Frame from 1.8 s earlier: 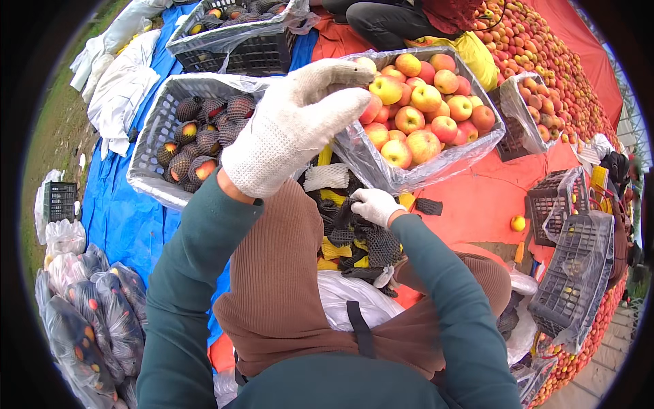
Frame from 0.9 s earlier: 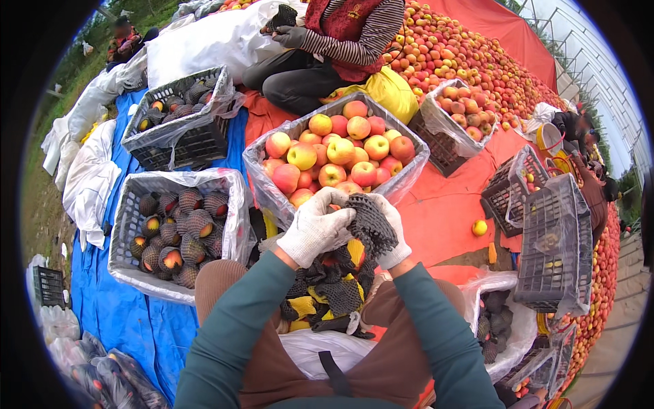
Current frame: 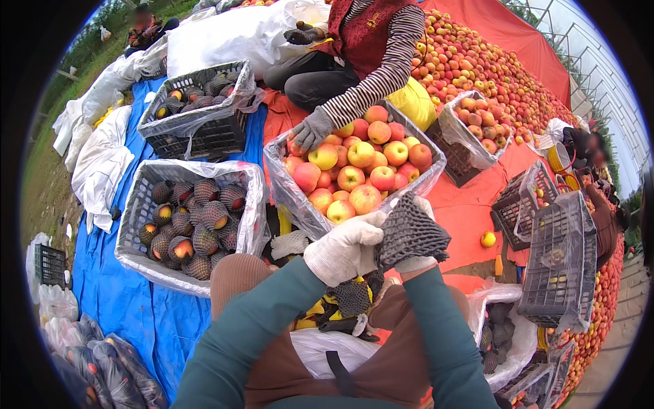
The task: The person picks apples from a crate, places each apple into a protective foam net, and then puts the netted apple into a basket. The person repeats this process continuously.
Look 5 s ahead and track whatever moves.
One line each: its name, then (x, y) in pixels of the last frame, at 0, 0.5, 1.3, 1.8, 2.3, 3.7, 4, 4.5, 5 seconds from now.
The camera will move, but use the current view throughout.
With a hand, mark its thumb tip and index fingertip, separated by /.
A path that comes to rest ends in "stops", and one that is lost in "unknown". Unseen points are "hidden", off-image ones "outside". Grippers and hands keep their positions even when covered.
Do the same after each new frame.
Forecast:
black foam net: (411, 235) (414, 262) (285, 155) (320, 164) (377, 174) (166, 231) (165, 221) stops
red and yellow apple: (341, 212) (341, 212) (338, 203) (350, 181) (365, 207) (164, 233) (164, 221) stops
torn black foam net: hidden hidden hidden hidden hidden hidden hidden (378, 234) (370, 214)
left hand: (377, 237)/(402, 219) (405, 268)/(423, 257) (299, 155)/(303, 153) (353, 185)/(349, 159) (325, 194)/(363, 176) (170, 215)/(156, 193) (259, 194)/(266, 170) (378, 232)/(379, 209) (346, 189)/(359, 188)
right hand: (416, 201)/(405, 196) (377, 221)/(373, 230) (338, 203)/(337, 186) (395, 156)/(377, 158) (346, 239)/(349, 199) (353, 272)/(356, 268) (328, 275)/(333, 270) (383, 235)/(381, 229) (373, 205)/(372, 184)

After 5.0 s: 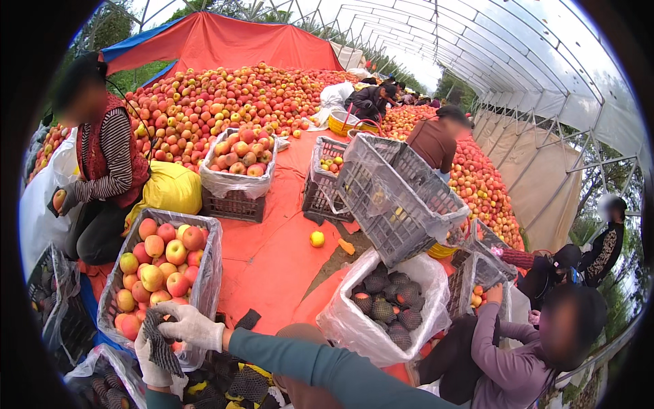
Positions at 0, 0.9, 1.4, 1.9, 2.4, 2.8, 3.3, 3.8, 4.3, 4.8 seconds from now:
torn black foam net: (159, 339) (175, 341) (202, 345) (181, 323) (215, 304) (143, 362) hidden hidden hidden hidden
black foam net: hidden hidden hidden hidden hidden hidden (210, 404) (213, 404) (175, 364) (191, 351)
left hand: (145, 326)/(154, 316) (165, 380)/(176, 357) (185, 355)/(188, 331) (151, 342)/(155, 321) (156, 329)/(158, 316) (116, 385)/(117, 363) unknown
right hand: (163, 327)/(155, 308) (163, 318)/(166, 325) (173, 338)/(164, 339) (154, 300)/(145, 308) (184, 309)/(178, 297) (183, 345)/(180, 345) (216, 393)/(216, 391) (221, 402)/(217, 397) (189, 361)/(182, 349) (176, 331)/(168, 331)

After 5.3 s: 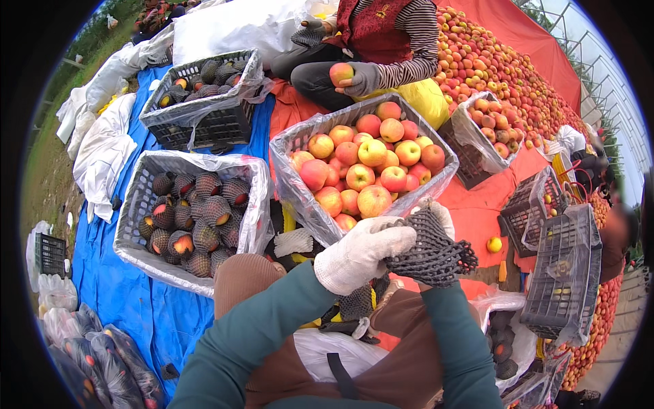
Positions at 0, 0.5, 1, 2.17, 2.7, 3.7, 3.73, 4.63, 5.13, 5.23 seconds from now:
black foam net: (431, 251) (401, 229) (384, 217) (409, 254) (404, 205) (180, 214) (180, 212) hidden hidden hidden
red apple: (314, 174) (314, 174) (314, 174) (432, 217) (406, 198) (176, 216) (176, 214) hidden hidden hidden
black foam net: hidden hidden hidden hidden hidden (382, 272) (383, 273) (383, 257) (383, 238) (394, 246)
left hand: (412, 234)/(422, 238) (371, 219)/(405, 209) (380, 244)/(399, 225) (393, 221)/(420, 199) (411, 215)/(391, 169) (182, 223)/(182, 199) (182, 223)/(182, 197) (382, 226)/(388, 226) (387, 218)/(397, 204) (393, 229)/(408, 212)
right hand: (436, 213)/(410, 211) (363, 230)/(357, 205) (335, 164)/(337, 156) (404, 233)/(399, 213) (424, 243)/(437, 232) (381, 281)/(386, 273) (382, 284)/(386, 278) (385, 281)/(384, 276) (410, 239)/(402, 225) (402, 224)/(399, 211)

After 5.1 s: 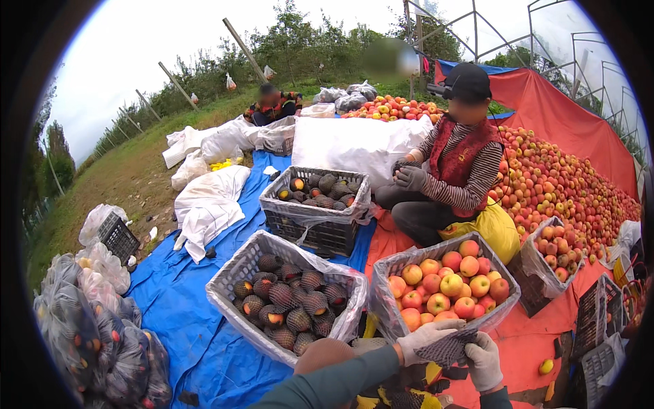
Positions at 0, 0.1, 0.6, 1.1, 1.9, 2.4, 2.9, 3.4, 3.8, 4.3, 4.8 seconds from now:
black foam net: (448, 348) (455, 354) (468, 326) (436, 329) (468, 387) (426, 308) (416, 289) (429, 369) outside outside outside
large yellow-red apple: (447, 319) (447, 319) (447, 319) (447, 319) (447, 319) (444, 305) (442, 292) (436, 341) outside outside outside
left hand: (454, 333)/(463, 324) (456, 340)/(469, 329) (448, 314)/(448, 316) (431, 299)/(434, 299) (459, 377)/(469, 381) (437, 318)/(443, 309) (445, 301)/(442, 307) (415, 337)/(438, 327) outside outside outside/(386, 404)
right hand: (467, 349)/(464, 339) (464, 339)/(464, 329) (472, 319)/(469, 313) (452, 326)/(438, 320) (448, 322)/(440, 323) (434, 329)/(441, 316) (466, 292)/(452, 282) (465, 325)/(452, 319) outside outside outside

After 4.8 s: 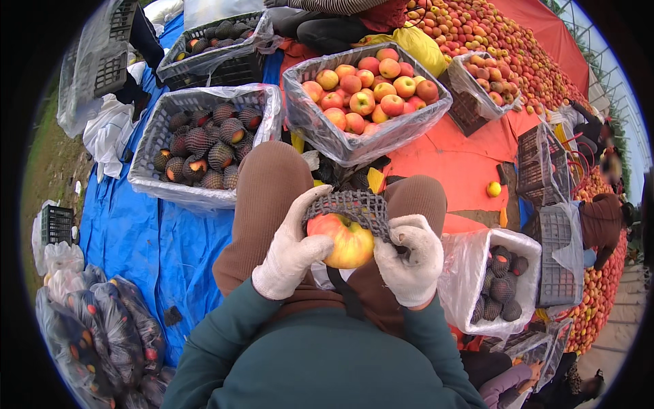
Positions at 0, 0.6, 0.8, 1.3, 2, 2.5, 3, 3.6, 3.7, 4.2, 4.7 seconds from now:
black foam net: (349, 208) (300, 188) (296, 185) (222, 151) (155, 169) stops
large yellow-red apple: (341, 239) (298, 182) (287, 178) (207, 157) (154, 173) stops
black foam net: hidden hidden hidden hidden (354, 213) (354, 214) (357, 215) (387, 116) (387, 122) (383, 123) (397, 114)
left hand: (334, 246)/(326, 191) (287, 189)/(279, 159) (284, 188)/(267, 153) (177, 165)/(201, 144) (162, 143)/(149, 133) (334, 71)/(348, 71) (333, 64)/(350, 68) (378, 110)/(385, 112) (382, 118)/(391, 122) (380, 117)/(384, 113) (375, 107)/(393, 117)
right hand: (385, 238)/(397, 234) (359, 206)/(369, 185) (331, 195)/(343, 179) (296, 128)/(295, 117) (398, 188)/(397, 185) (351, 200)/(351, 198) (327, 225)/(326, 221) (402, 143)/(389, 138) (401, 139)/(389, 134) (393, 128)/(384, 123) (382, 124)/(378, 123)

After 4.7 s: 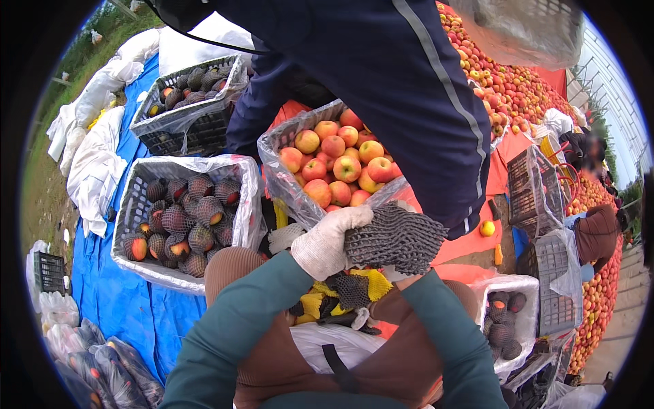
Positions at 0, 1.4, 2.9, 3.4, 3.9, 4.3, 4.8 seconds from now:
black foam net: (395, 240) (328, 169) (353, 389) (265, 356) (138, 242) (136, 210) (142, 208)
red apple with yellow patch: (380, 170) (385, 163) (333, 342) (286, 308) (151, 242) (135, 215) (139, 212)
left hand: (367, 214)/(388, 217) (353, 204)/(360, 187) (330, 359)/(311, 294) (280, 335)/(260, 274) (146, 234)/(143, 225) (140, 214)/(128, 203) (142, 215)/(136, 196)
right hand: (375, 222)/(370, 216) (378, 157)/(382, 150) (372, 368)/(386, 371) (330, 317)/(330, 293) (373, 267)/(370, 264) (370, 281)/(371, 279) (362, 255)/(365, 246)

